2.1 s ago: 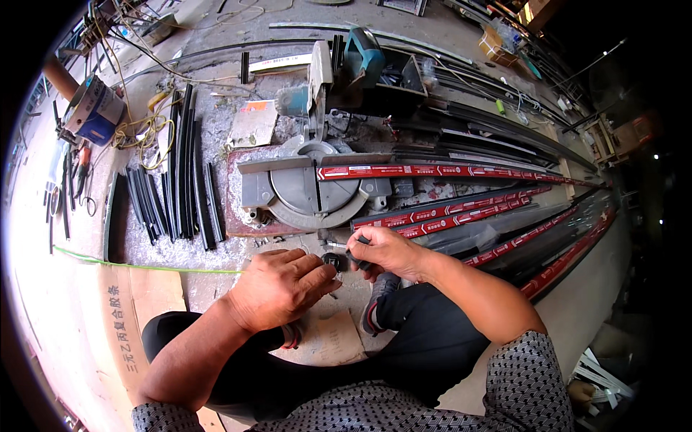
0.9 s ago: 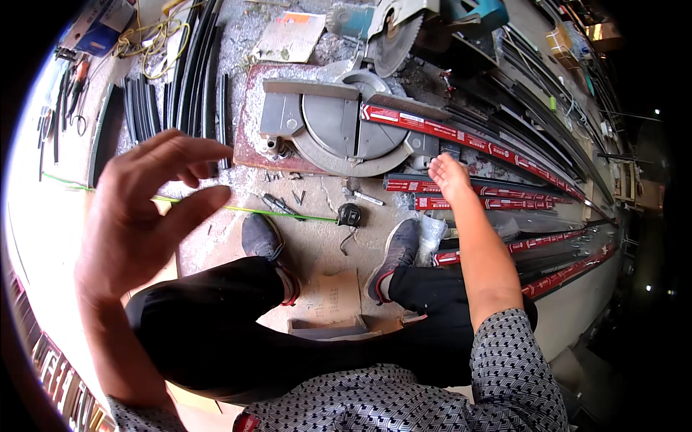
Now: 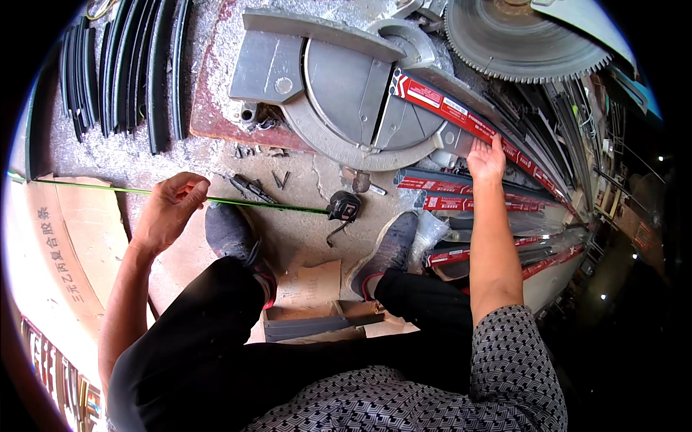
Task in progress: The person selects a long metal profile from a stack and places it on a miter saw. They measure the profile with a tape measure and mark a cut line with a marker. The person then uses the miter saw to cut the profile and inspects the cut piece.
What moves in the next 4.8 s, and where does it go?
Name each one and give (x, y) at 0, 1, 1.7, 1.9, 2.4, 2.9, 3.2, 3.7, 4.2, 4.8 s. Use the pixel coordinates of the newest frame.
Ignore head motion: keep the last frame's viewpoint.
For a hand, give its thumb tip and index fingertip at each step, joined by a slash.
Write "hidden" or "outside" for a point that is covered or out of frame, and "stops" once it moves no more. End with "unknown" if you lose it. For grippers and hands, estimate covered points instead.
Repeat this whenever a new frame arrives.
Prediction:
long metal profile with red film: (487, 132) (490, 135) (476, 143) (463, 146) (409, 147) (370, 138) (363, 132) (305, 106) (206, 101) (168, 110)
left hand: (208, 184)/(207, 189) (218, 181)/(220, 186) (257, 154)/(261, 159) (273, 147)/(277, 149) (279, 121)/(296, 125) (222, 96)/(233, 98) (182, 96)/(191, 95) (87, 104)/(97, 99) (75, 112)/(86, 106) (218, 102)/(240, 104)
right hand: (499, 131)/(490, 127) (503, 136)/(497, 130) (487, 139)/(482, 135) (478, 141)/(472, 137) (448, 137)/(442, 135) (400, 122)/(391, 118) (450, 137)/(434, 127) (504, 166)/(495, 157) (472, 152)/(460, 141) (355, 113)/(337, 102)

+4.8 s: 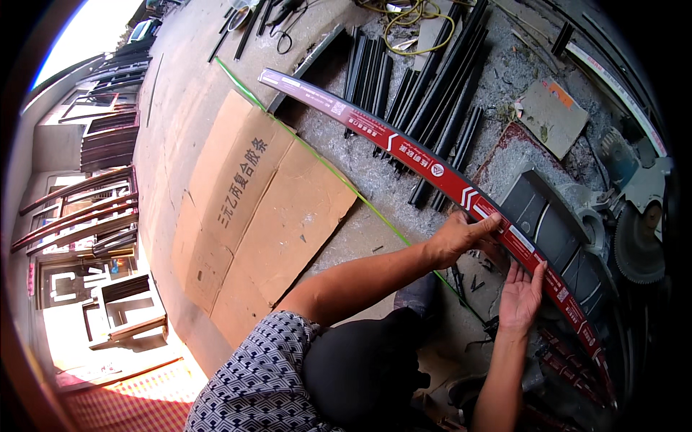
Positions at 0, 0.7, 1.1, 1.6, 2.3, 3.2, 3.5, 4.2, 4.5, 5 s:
long metal profile with red film: (470, 198) (455, 177) (449, 170) (440, 163) (446, 157) (514, 218) (526, 232) (438, 158) stops
black tape measure with green blade: (492, 327) (492, 327) (492, 327) (492, 327) (492, 327) (492, 327) (492, 327) (493, 330) (490, 340) (502, 349)
left hand: (495, 216)/(497, 222) (399, 132)/(403, 139) (391, 126)/(400, 134) (495, 200)/(497, 212) (428, 137)/(430, 144) (462, 171)/(465, 177) (447, 159)/(451, 160) (368, 169)/(368, 174) (348, 181)/(341, 191) (324, 191)/(339, 198)
right hand: (547, 267)/(538, 253) (599, 339)/(595, 328) (587, 318)/(581, 307) (547, 253)/(536, 242) (588, 304)/(582, 294) (564, 296)/(554, 292) (525, 326)/(520, 327) (484, 337)/(504, 320) (484, 344)/(499, 331) (495, 353)/(505, 337)

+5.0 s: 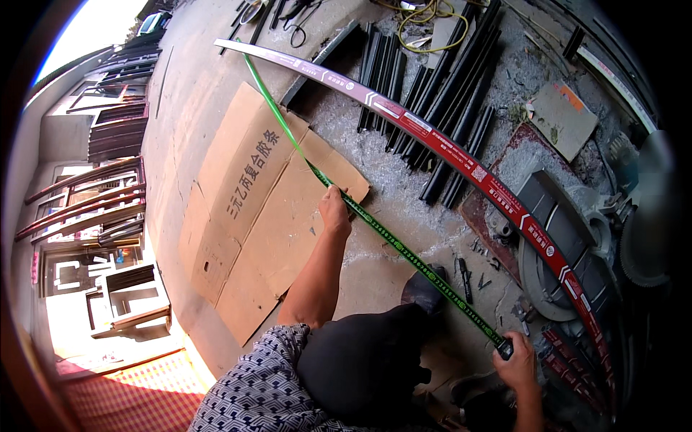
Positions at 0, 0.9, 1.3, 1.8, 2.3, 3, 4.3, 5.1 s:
black tape measure with green blade: (506, 348) (576, 387) (572, 376) (576, 359) (575, 356) (571, 333) (577, 304) (573, 294)
left hand: (332, 183)/(346, 190) (402, 153)/(418, 161) (397, 154)/(414, 162) (396, 148)/(413, 157) (402, 142)/(418, 151) (404, 137)/(419, 146) (407, 142)/(418, 145) (464, 176)/(456, 177)
right hand: (498, 352)/(510, 336) (572, 378)/(587, 360) (566, 371)/(579, 351) (573, 361)/(584, 338) (571, 358)/(582, 336) (567, 335)/(577, 311) (570, 304)/(582, 285) (566, 295)/(579, 279)

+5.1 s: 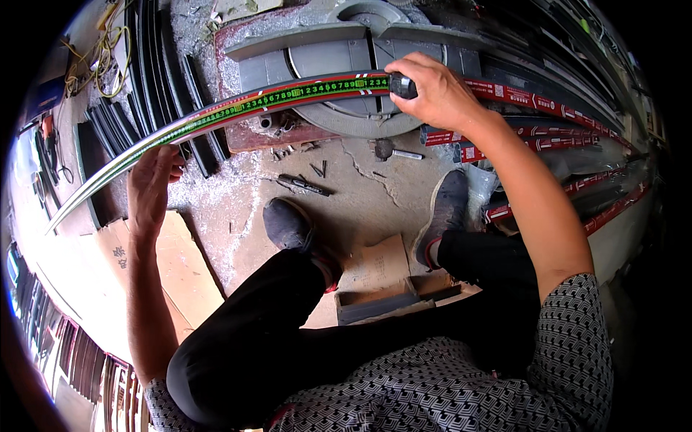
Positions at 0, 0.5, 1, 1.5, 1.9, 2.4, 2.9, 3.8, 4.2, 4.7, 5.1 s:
black tape measure with green blade: (402, 85) (398, 81) (397, 84) (397, 84) (396, 82) (399, 82) (398, 82) (419, 82) stops
white marker pen: (403, 154) (403, 154) (403, 154) (403, 154) (403, 154) (403, 154) (403, 154) (403, 154) (403, 154) (401, 155) (416, 163)
left hand: (170, 148)/(180, 149) (324, 112)/(323, 84) (372, 131)/(374, 83) (373, 130)/(375, 83) (374, 130)/(374, 83) (376, 128)/(375, 82) stops
right hand: (399, 94)/(394, 69) (393, 93)/(393, 67) (391, 95)/(393, 69) (390, 94)/(392, 69) (392, 92)/(395, 70) (392, 95)/(394, 66) (387, 92)/(394, 67) (432, 66)/(439, 63) (407, 156)/(407, 164) (395, 150)/(399, 160) (420, 157)/(422, 167)

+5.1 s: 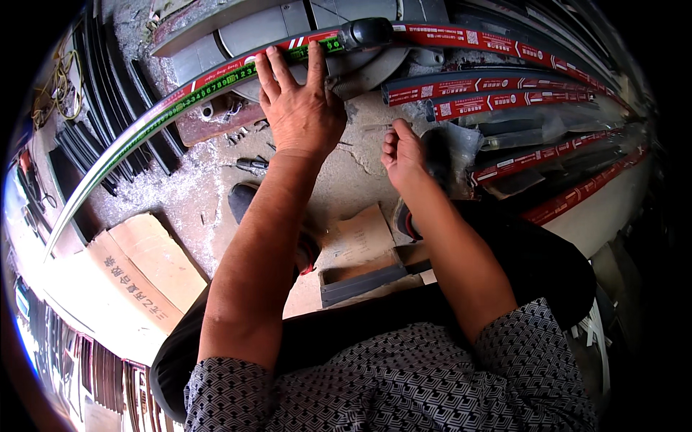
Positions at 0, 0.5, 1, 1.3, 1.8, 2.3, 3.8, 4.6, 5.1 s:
white marker pen: (384, 126) (375, 82) (357, 69) (415, 34) outside (321, 9) stops
right hand: (389, 119)/(393, 129) (381, 79)/(383, 84) (352, 75)/(353, 77) (413, 34)/(411, 37) (336, 7)/(340, 4) (322, 24)/(325, 17) (323, 29)/(322, 24) stops

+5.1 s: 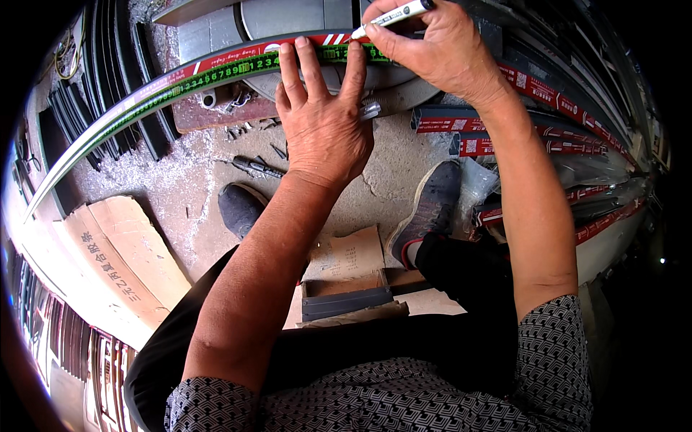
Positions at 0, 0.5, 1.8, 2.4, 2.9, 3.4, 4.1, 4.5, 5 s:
white marker pen: (393, 17) (391, 17) (393, 16) (402, 12) (450, 110) (419, 98) (397, 93) (424, 116) (389, 162)
right hand: (373, 31)/(374, 27) (373, 30)/(374, 25) (374, 30)/(374, 25) (377, 18)/(381, 14) (424, 95)/(424, 93) (396, 87)/(399, 87) (366, 85)/(368, 99) (412, 95)/(405, 107) (375, 150)/(372, 159)

